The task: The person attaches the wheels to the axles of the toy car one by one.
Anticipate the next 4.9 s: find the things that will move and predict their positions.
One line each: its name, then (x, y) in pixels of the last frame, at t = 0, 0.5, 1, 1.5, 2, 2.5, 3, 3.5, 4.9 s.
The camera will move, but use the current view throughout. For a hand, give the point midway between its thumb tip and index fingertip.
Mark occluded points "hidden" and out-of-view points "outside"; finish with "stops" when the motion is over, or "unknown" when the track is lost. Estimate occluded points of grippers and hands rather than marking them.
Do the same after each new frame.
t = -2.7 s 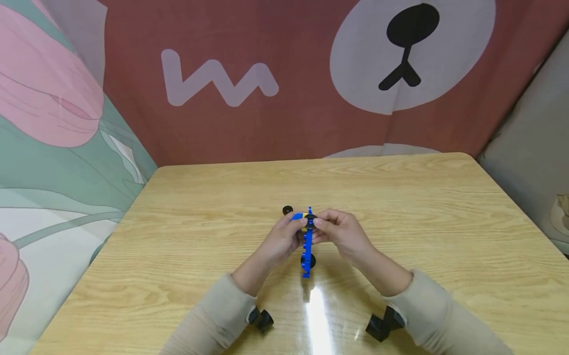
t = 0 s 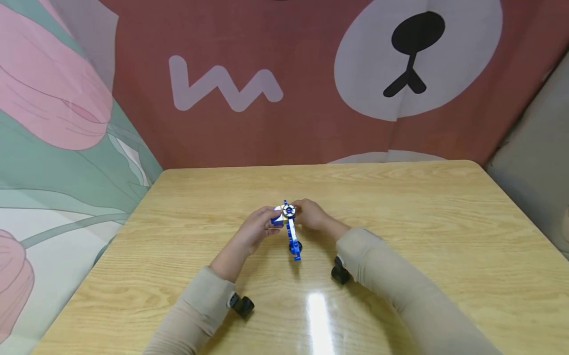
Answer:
blue toy car: (291, 228) (290, 226) (287, 219) (284, 218) (286, 217) (289, 215) (292, 217) (294, 218) (298, 215)
black toy wheel: hidden (299, 212) (302, 217) (304, 219) (302, 229) (302, 231) stops
left hand: (284, 213) (281, 210) (277, 208) (273, 207) (275, 204) (280, 203) (283, 204) (285, 205) (290, 210)
right hand: (293, 215) (295, 219) (304, 219) (304, 221) (301, 232) (301, 233) (300, 236) (303, 230) (304, 228)

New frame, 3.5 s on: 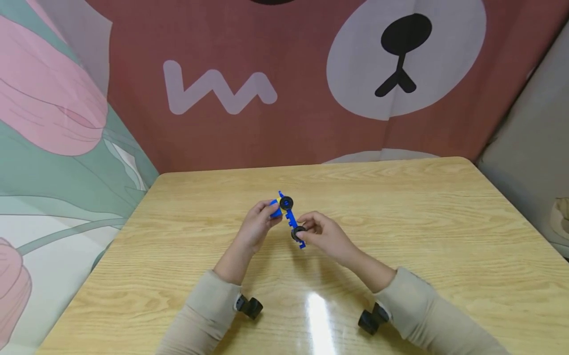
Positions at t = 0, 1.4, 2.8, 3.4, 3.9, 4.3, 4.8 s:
blue toy car: (290, 217) (294, 214) (295, 216) (298, 219) (298, 226) stops
black toy wheel: (300, 233) (301, 232) (302, 235) (306, 236) (311, 236) (309, 225) (311, 221)
left hand: (281, 204) (286, 210) (296, 213) (290, 208) (291, 214) stops
right hand: (299, 228) (300, 226) (304, 228) (309, 228) (315, 229) (318, 230) (316, 240)

